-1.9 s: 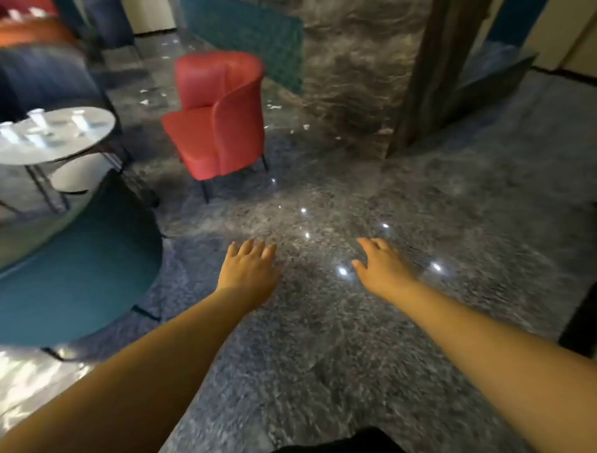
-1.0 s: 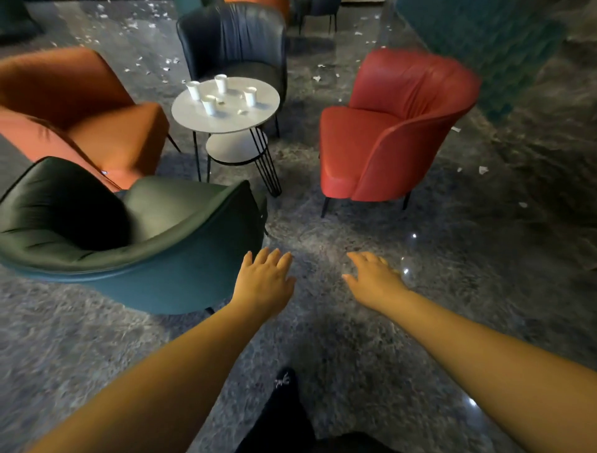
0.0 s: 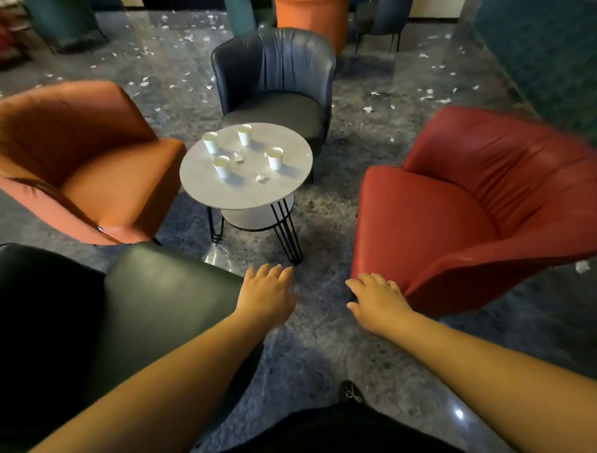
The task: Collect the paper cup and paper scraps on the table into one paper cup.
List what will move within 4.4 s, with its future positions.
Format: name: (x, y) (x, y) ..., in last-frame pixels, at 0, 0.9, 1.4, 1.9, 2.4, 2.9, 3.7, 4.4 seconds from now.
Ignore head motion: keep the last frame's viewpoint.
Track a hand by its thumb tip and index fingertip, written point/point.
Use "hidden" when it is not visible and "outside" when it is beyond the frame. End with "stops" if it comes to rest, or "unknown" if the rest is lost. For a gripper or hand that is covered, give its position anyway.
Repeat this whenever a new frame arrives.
white paper cup: (222, 167) (222, 167) (222, 167) (223, 167) (232, 155) (261, 157) hidden hidden
white paper cup: (211, 143) (211, 143) (211, 143) (211, 143) (211, 143) (211, 143) (213, 143) (247, 139)
left hand: (297, 289)/(290, 264) (250, 172)/(241, 164) (235, 151)/(225, 144) (231, 165)/(221, 151) (239, 146)/(228, 137) (260, 153)/(259, 139) (215, 144)/(211, 133) (250, 142)/(246, 130)
right hand: (347, 300)/(348, 276) (303, 166)/(304, 158) (279, 142)/(277, 135) (272, 156)/(269, 143) (264, 162)/(267, 148) (255, 160)/(261, 142) (253, 155)/(260, 143) (262, 148)/(272, 136)

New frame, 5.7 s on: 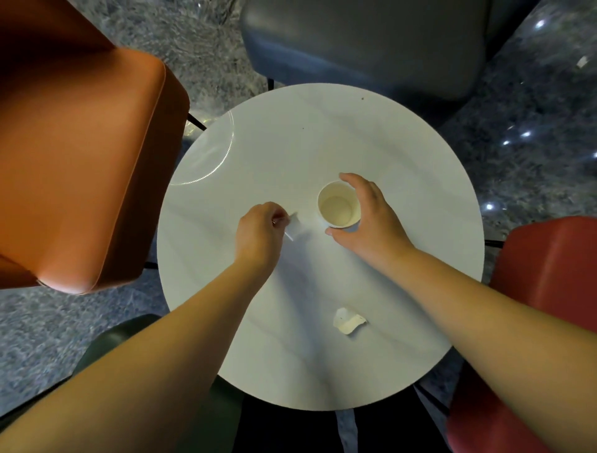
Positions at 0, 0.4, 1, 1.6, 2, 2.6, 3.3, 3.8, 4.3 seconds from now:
white paper cup: (339, 205) (351, 212) (428, 216) (417, 231) (423, 245) (432, 270) (560, 282) outside outside
folded paper scrap: (292, 225) (354, 212) (428, 220) (420, 235) (426, 251) (437, 277) hidden hidden hidden
small paper scrap: hidden hidden (361, 224) (397, 213) hidden hidden hidden hidden hidden
crumpled paper scrap: (349, 321) (349, 321) (349, 321) (349, 321) (349, 321) (366, 303) hidden hidden hidden
left hand: (281, 218)/(284, 222) (334, 195)/(330, 179) (371, 229)/(365, 209) (389, 213)/(395, 213) (346, 294)/(340, 279) (350, 302)/(354, 308) (408, 281)/(384, 249) (588, 274)/(569, 215) outside
right hand: (328, 229)/(341, 175) (335, 234)/(353, 179) (408, 238)/(444, 189) (400, 255)/(424, 199) (408, 273)/(425, 214) (420, 297)/(430, 238) (534, 314)/(578, 239) outside outside

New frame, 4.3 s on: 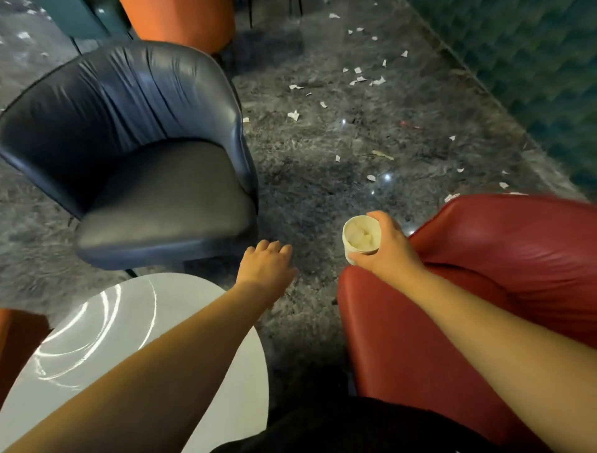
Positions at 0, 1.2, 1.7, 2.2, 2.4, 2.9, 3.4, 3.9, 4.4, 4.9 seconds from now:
white paper cup: (361, 237) (338, 84) (350, 29) outside outside outside outside outside outside outside
left hand: (297, 265)/(288, 247) (290, 107)/(287, 99) (302, 53)/(297, 50) (301, 16)/(295, 15) (294, 3)/(288, 3) outside outside outside outside outside
right hand: (350, 257)/(368, 216) (327, 93)/(344, 73) (343, 37)/(355, 19) (341, 2)/outside outside outside outside outside outside outside

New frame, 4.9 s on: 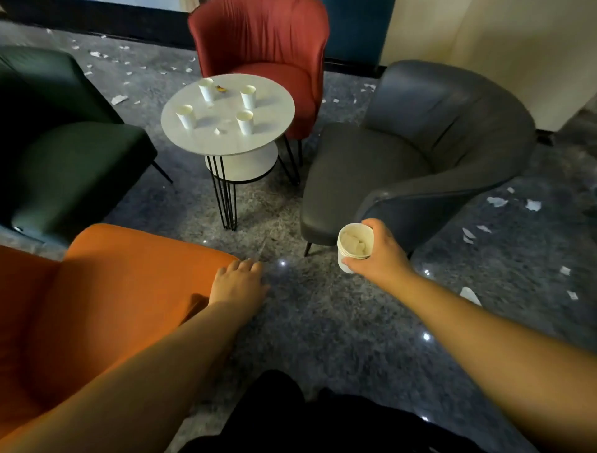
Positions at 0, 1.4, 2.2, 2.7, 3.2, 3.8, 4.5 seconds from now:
white paper cup: (354, 245) (264, 82) (238, 92) (241, 114) (245, 101) (246, 96) (255, 90)
white paper cup: (187, 117) (187, 117) (187, 117) (189, 117) (194, 73) (208, 90) (243, 91)
left hand: (269, 283)/(262, 266) (217, 115)/(212, 111) (181, 103)/(178, 89) (187, 120)/(192, 106) (199, 76)/(191, 60) (208, 93)/(209, 80) (241, 94)/(249, 81)
right hand: (344, 260)/(360, 225) (258, 89)/(265, 72) (229, 97)/(241, 86) (234, 119)/(246, 109) (236, 106)/(249, 97) (239, 101)/(250, 92) (244, 90)/(262, 87)

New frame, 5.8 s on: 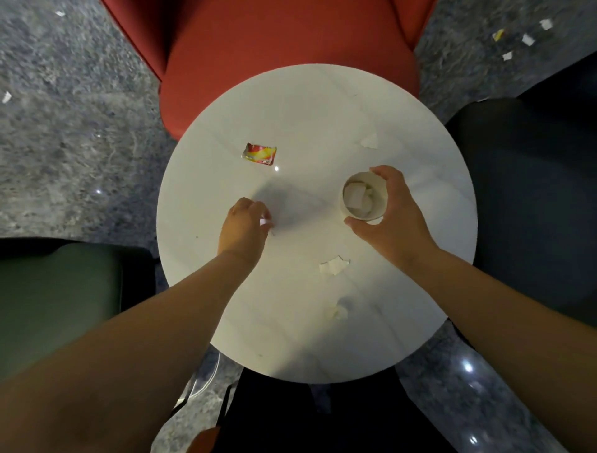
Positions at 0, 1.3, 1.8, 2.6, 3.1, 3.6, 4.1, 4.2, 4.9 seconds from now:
white paper cup: (363, 197) (326, 211) (328, 212) (388, 215) (397, 218) (397, 219) (396, 219) (395, 217) (387, 222)
white paper scrap: (266, 222) (323, 212) (325, 213) hidden hidden hidden hidden hidden hidden
tiny crumpled scrap: hidden (228, 266) (243, 251) (390, 206) (400, 210) (400, 211) hidden hidden hidden
flat torn paper scrap: (334, 266) (334, 266) (334, 266) (334, 262) (336, 264) (333, 269) (394, 210) (391, 220) hidden
left hand: (266, 225)/(264, 219) (235, 272)/(233, 264) (253, 254)/(250, 252) (335, 271)/(332, 247) (334, 265)/(335, 245) (339, 277)/(337, 257) (388, 207)/(389, 202) (384, 203)/(385, 193) (337, 314)/(339, 306)
right hand: (344, 219)/(370, 170) (315, 236)/(327, 183) (316, 237)/(330, 184) (369, 239)/(393, 188) (377, 242)/(401, 190) (377, 242)/(400, 190) (372, 241)/(392, 192) (373, 240)/(392, 190) (373, 247)/(391, 193)

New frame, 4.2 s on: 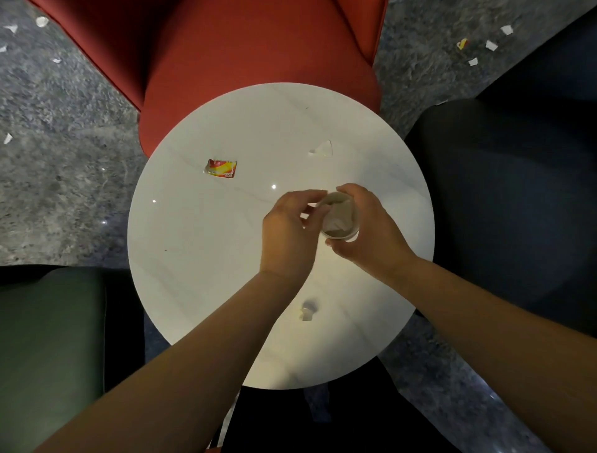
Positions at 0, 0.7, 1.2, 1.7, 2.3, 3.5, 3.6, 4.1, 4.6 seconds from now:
white paper cup: (340, 216) (334, 221) (325, 219) (310, 188) (306, 175) (352, 180) (351, 180) (343, 175) (280, 191)
crumpled paper scrap: (306, 313) (303, 312) (309, 214) (302, 185) (297, 173) hidden hidden hidden hidden
red and yellow wrapper: (221, 168) (221, 168) (221, 168) (221, 168) (258, 130) (349, 181) (349, 181) (339, 178) (279, 193)
triangular paper scrap: (322, 148) (322, 148) (322, 148) (322, 148) (322, 148) (326, 150) (317, 150) (344, 152) (292, 187)
left hand: (321, 202)/(323, 193) (303, 317)/(304, 309) (311, 216)/(308, 209) (215, 170)/(201, 163) (241, 128)/(239, 127) (320, 149)/(316, 143) (320, 152)/(318, 144) (342, 153)/(342, 149) (189, 250)/(184, 235)
right hand: (321, 239)/(335, 190) (323, 246)/(335, 194) (302, 240)/(312, 197) (295, 215)/(310, 160) (288, 199)/(306, 150) (331, 201)/(355, 153) (331, 201)/(355, 153) (318, 198)/(339, 149) (267, 227)/(275, 165)

